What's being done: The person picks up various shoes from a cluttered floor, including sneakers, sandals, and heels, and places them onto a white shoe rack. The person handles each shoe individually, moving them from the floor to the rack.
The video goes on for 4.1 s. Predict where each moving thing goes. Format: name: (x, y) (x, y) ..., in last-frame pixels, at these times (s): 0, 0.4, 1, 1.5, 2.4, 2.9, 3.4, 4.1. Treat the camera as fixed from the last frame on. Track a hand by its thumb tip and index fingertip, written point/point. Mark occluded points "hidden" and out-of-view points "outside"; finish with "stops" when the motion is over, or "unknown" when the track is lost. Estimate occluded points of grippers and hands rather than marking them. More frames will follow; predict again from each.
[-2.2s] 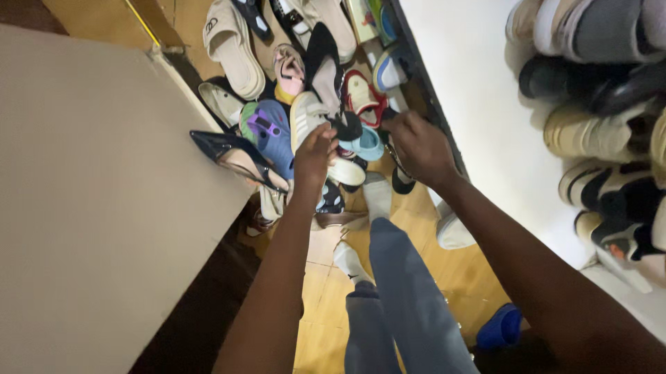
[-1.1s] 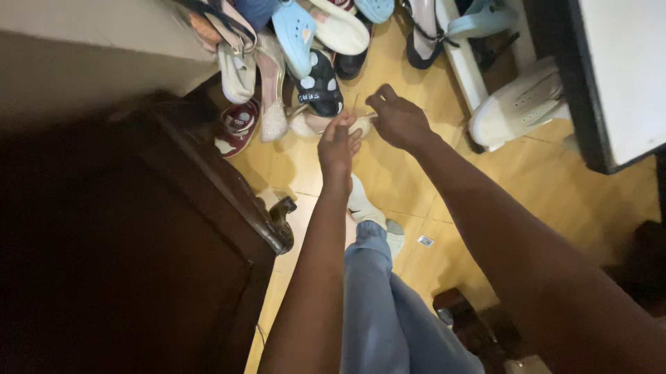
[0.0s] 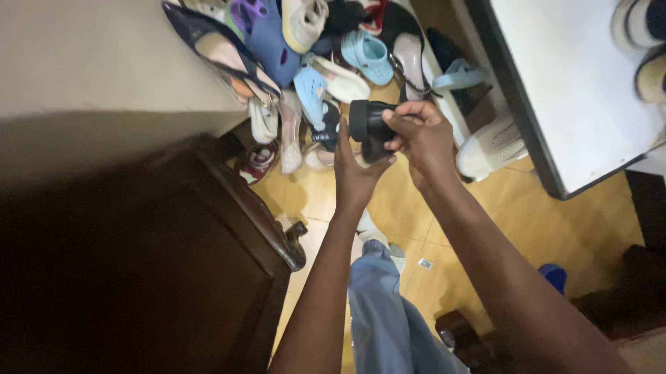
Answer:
black leather loafer: (373, 127) (359, 51) outside outside outside outside outside hidden
left hand: (392, 161)/(342, 120) (389, 101)/(333, 58) outside outside outside outside outside (209, 35)/(211, 42)
right hand: (390, 117)/(401, 113) (404, 11)/outside outside outside outside outside outside (243, 6)/outside

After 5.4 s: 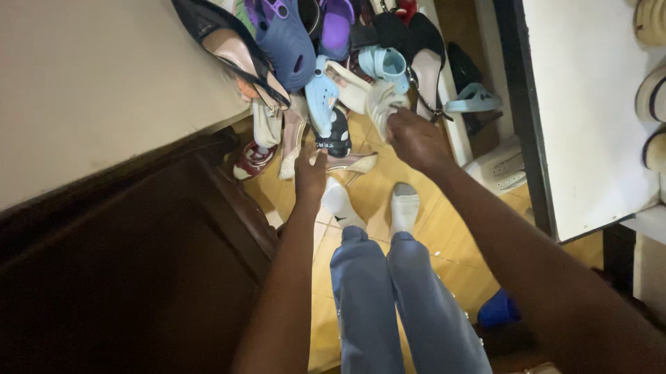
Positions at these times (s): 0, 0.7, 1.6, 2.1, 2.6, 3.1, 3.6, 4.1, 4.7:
white striped sneaker: (386, 106) (410, 99) (388, 109) (373, 117) stops
light blue clog: (321, 101) (321, 101) (355, 100) (391, 86) (384, 83) stops
dark blue clog with purple strap: (283, 42) (283, 42) (283, 42) (283, 42) (331, 53) (375, 60) (354, 83) stops
left hand: (324, 151)/(316, 144) (346, 130)/(336, 115) (370, 144)/(362, 126) (321, 110)/(292, 83) (333, 81)/(323, 66) (374, 105)/(364, 82) (319, 101)/(312, 93) (306, 90)/(305, 86) (313, 101)/(304, 101)
right hand: (392, 132)/(395, 126) (372, 157)/(370, 141) (365, 122)/(374, 109) (395, 108)/(421, 92) (377, 106)/(389, 88) (396, 92)/(415, 81) (340, 113)/(336, 96) (355, 111)/(356, 96) (358, 100)/(360, 86)

